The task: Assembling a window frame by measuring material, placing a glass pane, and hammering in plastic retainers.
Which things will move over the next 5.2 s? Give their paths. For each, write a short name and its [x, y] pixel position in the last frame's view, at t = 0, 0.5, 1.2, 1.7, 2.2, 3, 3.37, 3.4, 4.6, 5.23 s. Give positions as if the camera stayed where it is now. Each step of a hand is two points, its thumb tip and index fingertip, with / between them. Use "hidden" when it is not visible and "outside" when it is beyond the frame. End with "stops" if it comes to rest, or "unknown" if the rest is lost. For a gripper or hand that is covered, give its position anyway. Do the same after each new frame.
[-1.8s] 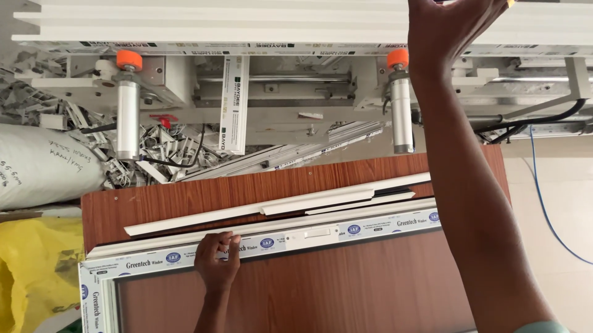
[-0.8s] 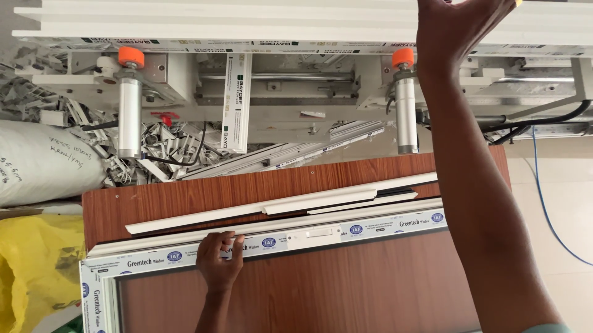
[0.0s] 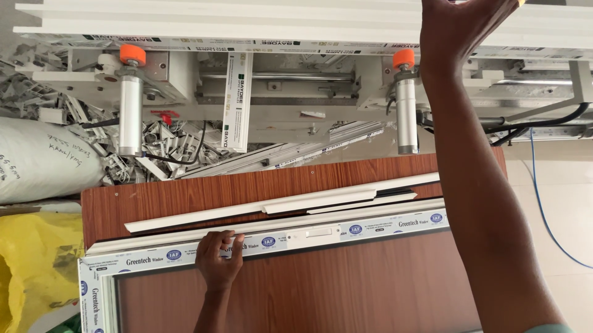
short white glazing bead: [320, 201] [320, 201] [320, 201] [320, 201] [320, 201] [318, 203] [323, 205] [323, 205] [279, 301] outside
short white glazing bead: [362, 203] [362, 203] [362, 203] [362, 203] [362, 203] [364, 205] [368, 205] [367, 205] [313, 308] [320, 311]
yellow tape measure: [521, 2] outside outside hidden hidden hidden hidden hidden hidden hidden
left hand: [242, 235]/[233, 234] [242, 235]/[233, 234] [241, 234]/[232, 235] [241, 234]/[231, 236] [239, 234]/[229, 240] [269, 222]/[263, 217] [259, 233]/[255, 225] [258, 238]/[254, 230] outside/[244, 327] outside

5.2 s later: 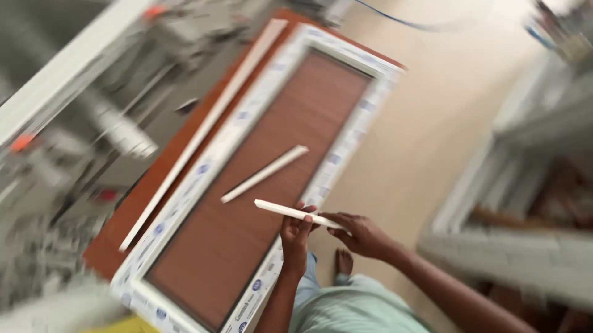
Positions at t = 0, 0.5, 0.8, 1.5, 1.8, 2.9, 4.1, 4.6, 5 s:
short white glazing bead: [301, 216] [429, 277] outside outside outside outside [174, 329] [149, 314] [155, 315]
red-tipped mallet with black grip: hidden hidden hidden hidden hidden outside [193, 301] [156, 294] [147, 297]
left hand: [312, 219]/[306, 206] [439, 285]/[434, 275] outside outside outside outside outside outside outside
right hand: [331, 232]/[324, 213] [479, 316]/[549, 320] outside outside outside outside [188, 326]/[191, 324] [161, 318]/[171, 308] [158, 319]/[163, 310]

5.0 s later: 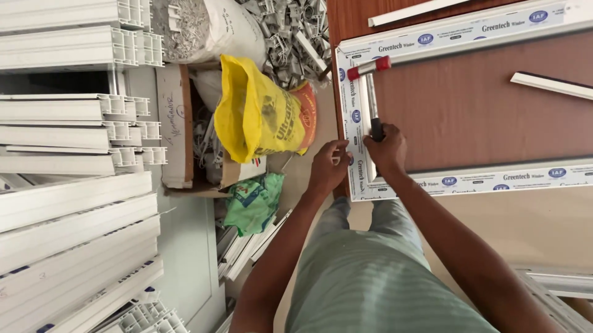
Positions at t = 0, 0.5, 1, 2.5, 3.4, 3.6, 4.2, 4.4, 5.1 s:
red-tipped mallet with black grip: [374, 111] [397, 124] [417, 210] [418, 218] [406, 195] [410, 186] [420, 143] [388, 145] [391, 109]
left hand: [350, 154]/[346, 141] [364, 142]/[344, 125] [374, 151]/[343, 124] [369, 148]/[346, 127] [355, 136]/[345, 123] stops
right hand: [366, 136]/[374, 134] [378, 146]/[385, 144] [410, 220]/[419, 204] [408, 230]/[414, 211] [397, 212]/[405, 190] [403, 200]/[417, 179] [402, 163]/[412, 142] [388, 155]/[394, 133] [394, 121]/[395, 107]

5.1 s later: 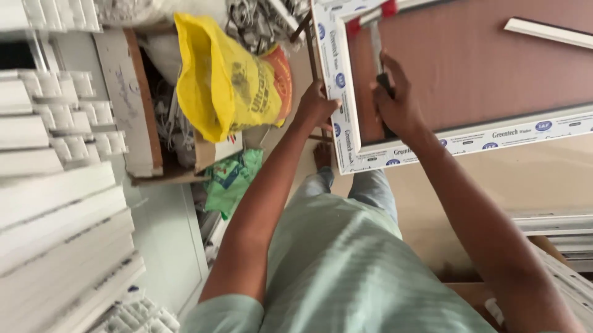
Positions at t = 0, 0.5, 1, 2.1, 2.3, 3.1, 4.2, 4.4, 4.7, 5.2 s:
short white glazing bead: [559, 34] [559, 34] [559, 34] outside outside outside outside outside outside outside
red-tipped mallet with black grip: [380, 67] [475, 151] outside outside outside outside outside outside outside outside
left hand: [339, 101]/[331, 85] [345, 106]/[337, 62] [510, 100]/[509, 69] outside outside outside outside outside outside outside
right hand: [385, 81]/[384, 65] [441, 163]/[451, 166] [569, 221]/[570, 227] outside outside outside outside outside outside outside

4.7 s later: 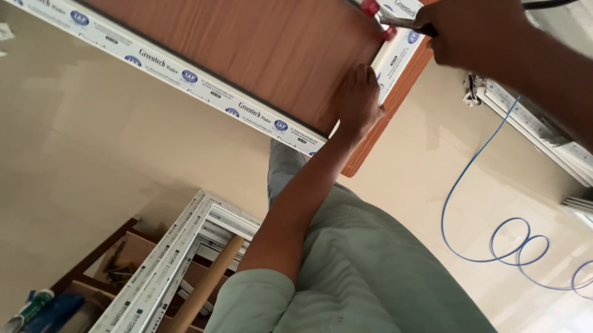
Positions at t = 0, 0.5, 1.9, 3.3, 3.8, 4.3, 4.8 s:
short white glazing bead: [366, 81] [363, 85] [363, 88] [374, 92] [377, 101] stops
red-tipped mallet with black grip: [417, 25] [408, 12] [413, 25] [405, 21] [408, 80] [380, 104] [357, 127]
left hand: [375, 102]/[369, 74] [378, 104]/[369, 73] [376, 105]/[373, 80] [386, 118]/[380, 84] [331, 109]/[310, 56] [321, 108]/[315, 56] [297, 116]/[277, 44]
right hand: [434, 39]/[425, 22] [438, 27]/[427, 11] [447, 44]/[429, 23] [438, 45]/[422, 26] [433, 90]/[414, 73] [410, 125]/[389, 105] [390, 153]/[368, 130]

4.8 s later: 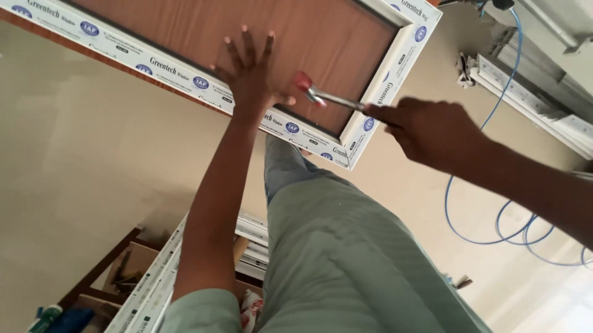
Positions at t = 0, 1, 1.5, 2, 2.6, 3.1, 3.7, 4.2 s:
red-tipped mallet with black grip: [359, 107] [379, 149] [337, 100] outside [225, 3] outside outside outside
left hand: [296, 105]/[272, 32] [287, 97]/[266, 26] [216, 45]/outside outside outside outside outside outside
right hand: [395, 131]/[371, 109] [390, 177]/[396, 148] [334, 132]/[348, 109] [228, 29]/[240, 8] [233, 30]/[239, 3] [230, 21]/outside [226, 17]/outside [218, 7]/outside

